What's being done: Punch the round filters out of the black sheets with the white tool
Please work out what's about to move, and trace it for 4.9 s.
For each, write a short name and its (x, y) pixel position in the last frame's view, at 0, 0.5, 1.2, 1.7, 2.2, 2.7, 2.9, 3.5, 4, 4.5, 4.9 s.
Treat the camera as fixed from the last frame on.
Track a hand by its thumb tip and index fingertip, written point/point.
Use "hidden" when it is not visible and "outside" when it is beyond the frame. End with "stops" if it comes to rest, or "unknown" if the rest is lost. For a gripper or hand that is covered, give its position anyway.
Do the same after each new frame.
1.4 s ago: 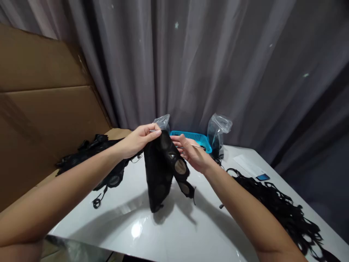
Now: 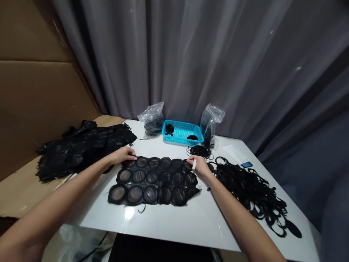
black sheet with round filters: (155, 180) (157, 179) (161, 170) (161, 176) (162, 177) (157, 174) stops
white pen-shaped tool: (194, 164) (195, 166) (213, 196) (219, 210) (206, 160) (203, 160) (203, 159) (209, 160) (214, 161) (207, 173) (205, 174)
left hand: (140, 159)/(134, 159) (141, 154)/(137, 156) (123, 177)/(124, 181) (127, 188)/(125, 190) (153, 153)/(155, 152) (171, 147)/(171, 144) (185, 177)/(188, 167) (185, 186)/(189, 171) (185, 190)/(191, 178) (184, 195)/(193, 183) (185, 195)/(193, 184)
right hand: (186, 158)/(189, 161) (188, 158)/(189, 161) (200, 186)/(199, 187) (206, 195)/(203, 191) (195, 158)/(194, 160) (193, 162)/(194, 164) (193, 162)/(194, 165) (190, 165)/(188, 167) (203, 162)/(203, 166) (195, 176)/(198, 180) (194, 176)/(197, 180)

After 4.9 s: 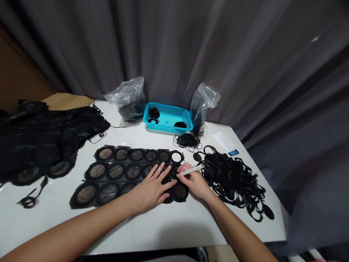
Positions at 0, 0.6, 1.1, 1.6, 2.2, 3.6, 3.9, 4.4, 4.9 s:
white pen-shaped tool: (191, 170) (197, 179) (203, 188) (198, 191) (219, 183) (176, 203) (180, 199) (208, 175) (177, 168)
round black mesh filter: hidden hidden hidden hidden hidden hidden (163, 194) (187, 172) hidden
left hand: (167, 194)/(177, 182) (167, 196)/(177, 183) (166, 214)/(180, 199) (166, 218)/(180, 202) (166, 217)/(181, 203) (148, 226)/(162, 204) (148, 226)/(162, 204) (147, 229)/(161, 206) (154, 197)/(162, 180)
right hand: (179, 174)/(181, 179) (182, 171)/(179, 173) (189, 186)/(189, 193) (182, 194)/(187, 201) (205, 178)/(202, 178) (165, 200)/(164, 205) (165, 199)/(168, 207) (191, 171)/(189, 174) (165, 173)/(169, 177)

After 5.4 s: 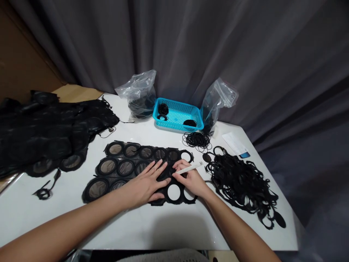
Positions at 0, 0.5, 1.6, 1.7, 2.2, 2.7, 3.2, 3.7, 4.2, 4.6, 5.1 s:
white pen-shaped tool: (188, 169) hidden (184, 153) (184, 153) (214, 158) (246, 164) (197, 155) (244, 158) (237, 159) (171, 148) (169, 151)
left hand: (163, 195)/(172, 180) (162, 195)/(172, 181) (167, 178)/(171, 163) (167, 178)/(171, 163) (166, 177)/(171, 163) (167, 173)/(170, 157) (138, 150)/(140, 145) (139, 140)/(137, 141) (148, 147)/(150, 145) (153, 177)/(156, 162) (153, 177)/(156, 162)
right hand: (174, 173)/(178, 177) (180, 171)/(176, 172) (173, 156)/(177, 161) (173, 156)/(176, 161) (175, 154)/(171, 156) (229, 160)/(228, 161) (187, 156)/(186, 160) (230, 153)/(227, 157) (216, 153)/(215, 155) (160, 155)/(160, 155) (158, 157)/(160, 160)

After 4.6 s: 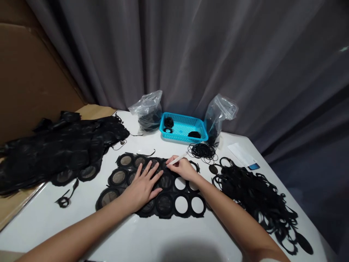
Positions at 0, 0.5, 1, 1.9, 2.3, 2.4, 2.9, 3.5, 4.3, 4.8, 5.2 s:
white pen-shaped tool: (178, 159) (177, 162) (196, 153) (178, 178) (177, 184) (183, 180) (211, 164) (180, 201) (206, 176) (162, 199) (161, 201)
round black mesh filter: hidden (165, 164) (179, 155) hidden hidden hidden hidden hidden hidden hidden hidden
left hand: (161, 187)/(164, 172) (161, 188)/(164, 173) (162, 190)/(163, 175) (158, 211)/(166, 192) (157, 211)/(166, 192) (157, 211)/(166, 192) (156, 223)/(166, 204) (154, 241)/(165, 219) (153, 242)/(165, 220) (138, 242)/(148, 218) (138, 242)/(149, 219)
right hand: (168, 166)/(168, 166) (166, 167)/(168, 170) (184, 155)/(182, 158) (167, 184)/(172, 189) (165, 188)/(165, 192) (167, 188)/(163, 190) (197, 163)/(197, 169) (167, 210)/(169, 216) (188, 176)/(187, 179) (149, 209)/(151, 215) (148, 211)/(151, 217)

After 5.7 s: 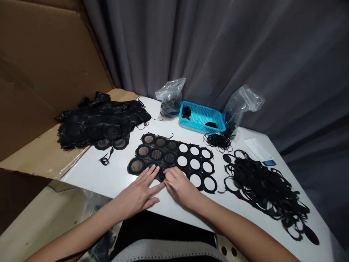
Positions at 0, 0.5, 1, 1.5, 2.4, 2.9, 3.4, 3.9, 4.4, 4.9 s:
white pen-shaped tool: (184, 158) (188, 147) (178, 152) (179, 147) (180, 139) (178, 143) (188, 128) (167, 136) (167, 137) (183, 125)
round black mesh filter: hidden (171, 145) (171, 145) (171, 145) (171, 145) (169, 144) (176, 133) hidden hidden hidden
round black mesh filter: hidden hidden hidden hidden hidden hidden hidden (156, 140) (156, 139) (168, 132)
left hand: (156, 196)/(167, 183) (161, 183)/(166, 169) (158, 178)/(166, 165) (157, 176)/(166, 164) (164, 163)/(169, 151) (163, 163)/(168, 151) (161, 161)/(162, 146) (155, 161)/(157, 148) stops
right hand: (165, 181)/(162, 184) (179, 149)/(177, 151) (169, 157)/(171, 159) (172, 156)/(169, 159) (171, 143)/(173, 146) (170, 145)/(168, 147) (180, 128)/(179, 133) (158, 141)/(158, 143) (158, 141)/(158, 143) (173, 127)/(174, 132)

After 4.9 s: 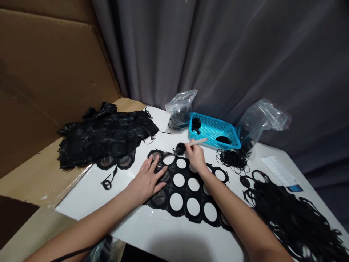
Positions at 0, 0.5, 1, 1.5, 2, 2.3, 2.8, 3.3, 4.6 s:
white pen-shaped tool: (197, 142) (165, 148) (163, 150) (188, 134) (160, 165) (159, 167) (180, 147) (175, 171) (177, 189)
round black mesh filter: hidden (153, 155) (152, 155) (173, 140) hidden hidden hidden hidden hidden
round black mesh filter: hidden hidden hidden hidden (146, 174) (146, 173) (163, 156) hidden hidden
left hand: (164, 183)/(167, 167) (153, 175)/(152, 163) (151, 175)/(152, 163) (151, 175)/(151, 164) (146, 196)/(148, 183) (146, 196)/(148, 182) (145, 195)/(148, 183) (158, 201)/(163, 187) (154, 224)/(158, 209)
right hand: (185, 144)/(186, 149) (155, 154)/(154, 157) (154, 157)/(153, 158) (176, 137)/(175, 142) (150, 173)/(149, 177) (149, 174)/(150, 179) (169, 151)/(169, 157) (165, 178)/(165, 182) (166, 191)/(162, 194)

